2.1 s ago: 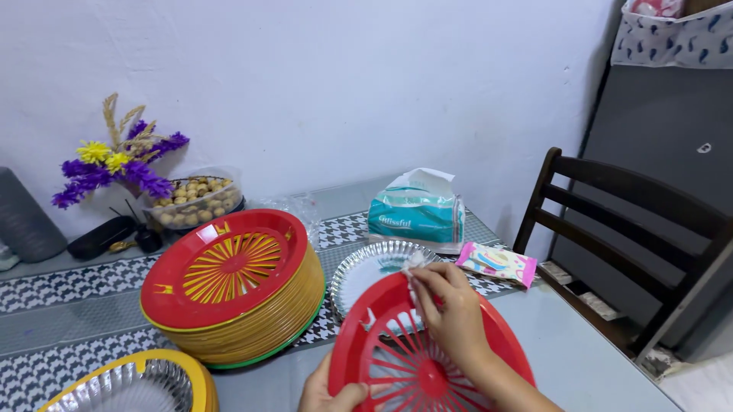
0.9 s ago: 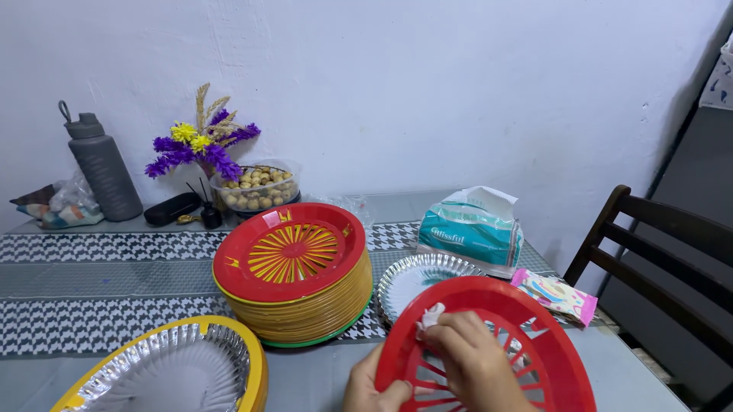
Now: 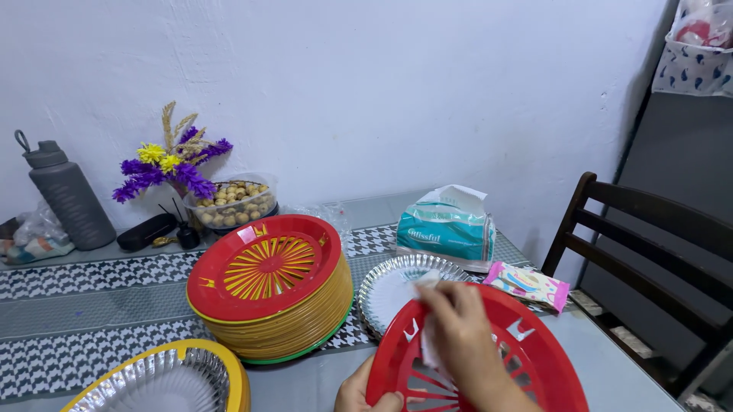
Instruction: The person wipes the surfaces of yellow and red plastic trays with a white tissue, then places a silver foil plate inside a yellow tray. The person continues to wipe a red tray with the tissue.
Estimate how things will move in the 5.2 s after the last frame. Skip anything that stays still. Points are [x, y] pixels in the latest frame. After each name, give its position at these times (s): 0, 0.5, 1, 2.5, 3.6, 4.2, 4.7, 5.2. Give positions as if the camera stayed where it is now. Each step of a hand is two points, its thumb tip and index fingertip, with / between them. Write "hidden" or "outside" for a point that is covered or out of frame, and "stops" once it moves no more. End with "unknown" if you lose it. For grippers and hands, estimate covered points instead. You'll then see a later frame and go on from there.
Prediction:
red slotted plastic tray: [475, 372] [429, 344] [437, 362] [439, 347] [410, 339] [401, 339] [390, 340] [385, 340]
white wiping tissue: [428, 320] [474, 293] [450, 307] [372, 335] [361, 374] [400, 345] [369, 372] [410, 332]
left hand: [390, 397]/[400, 344] [353, 355]/[350, 323] [348, 331]/[360, 328] [342, 337]/[365, 349] [321, 333]/[348, 331] [314, 328]/[337, 322] [307, 326]/[327, 321] [303, 328]/[321, 322]
right hand: [436, 319]/[426, 293] [476, 288]/[486, 258] [454, 303]/[456, 281] [382, 363]/[374, 347] [375, 397]/[362, 380] [408, 345]/[403, 333] [389, 399]/[371, 389] [413, 338]/[406, 325]

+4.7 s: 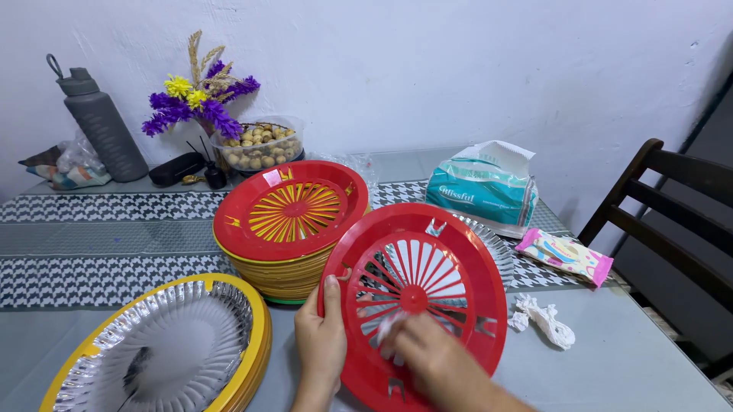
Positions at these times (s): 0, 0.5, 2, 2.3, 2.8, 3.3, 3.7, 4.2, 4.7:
red slotted plastic tray: [413, 302] [408, 301] [413, 309] [458, 340] [450, 329] [411, 301] [471, 340] [452, 325] [443, 310]
white wiping tissue: [389, 331] [437, 296] [417, 347] [435, 305] [422, 305] [413, 323] [461, 270] [471, 261] [488, 255]
left hand: [329, 279]/[349, 275] [325, 281]/[343, 276] [330, 278]/[352, 279] [372, 293]/[393, 292] [361, 293]/[385, 295] [328, 284]/[348, 279] [384, 302]/[403, 301] [364, 295]/[382, 292] [357, 293]/[378, 288]
right hand: [408, 359]/[391, 348] [439, 303]/[433, 290] [430, 365]/[418, 355] [440, 301]/[435, 285] [429, 320]/[422, 306] [433, 342]/[416, 331] [461, 279]/[456, 265] [469, 271]/[470, 257] [482, 262]/[489, 248]

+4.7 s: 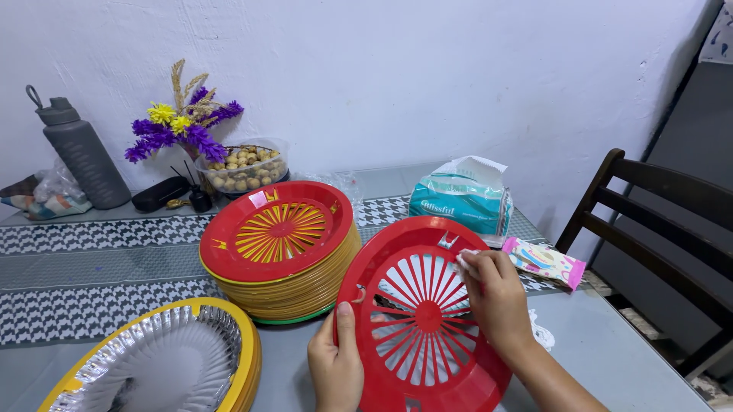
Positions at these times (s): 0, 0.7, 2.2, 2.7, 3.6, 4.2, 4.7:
red slotted plastic tray: [427, 317] [407, 308] [386, 287] [360, 279] [357, 279] [367, 277] [359, 276]
white wiping tissue: [467, 262] [427, 301] [463, 264] [394, 325] [404, 312] [376, 350] [386, 337]
left hand: [344, 306]/[364, 300] [325, 303]/[344, 297] [292, 301]/[313, 285] [267, 303]/[292, 283] [260, 303]/[289, 285] [265, 308]/[288, 288] [267, 305]/[292, 292]
right hand: [462, 269]/[468, 255] [435, 306]/[434, 293] [471, 267]/[470, 259] [411, 346]/[395, 335] [434, 334]/[408, 314] [412, 361]/[378, 348] [413, 350]/[384, 335]

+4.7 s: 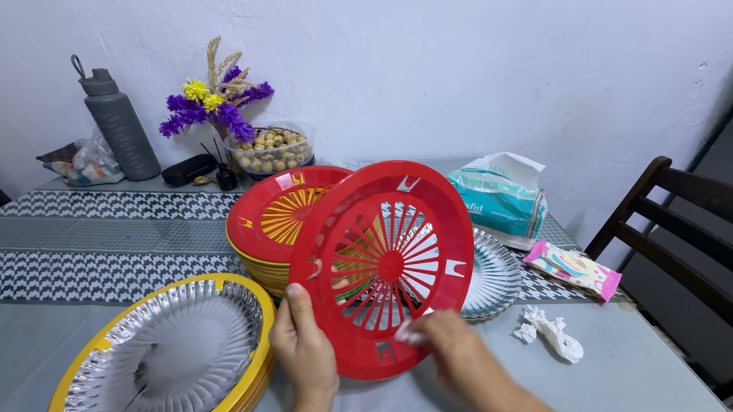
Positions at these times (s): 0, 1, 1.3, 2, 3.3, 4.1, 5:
red slotted plastic tray: [387, 268] [383, 269] [332, 237] [343, 243] [324, 224] [346, 239] [353, 247]
white wiping tissue: [409, 332] [426, 323] [422, 312] [498, 273] [547, 335] [600, 381] [554, 313]
crumpled used white tissue wad: [551, 334] [551, 334] [551, 334] [551, 334] [551, 349] [608, 391] [563, 320]
left hand: [294, 289]/[318, 277] [286, 288]/[315, 272] [234, 296]/[257, 268] [248, 290]/[271, 263] [198, 279]/[235, 248] [231, 285]/[265, 256] [239, 276]/[270, 252]
right hand: [435, 348]/[407, 330] [447, 347]/[428, 322] [446, 319]/[432, 303] [528, 290]/[495, 265] [544, 339]/[544, 329] [625, 411]/[602, 394] [562, 324]/[551, 314]

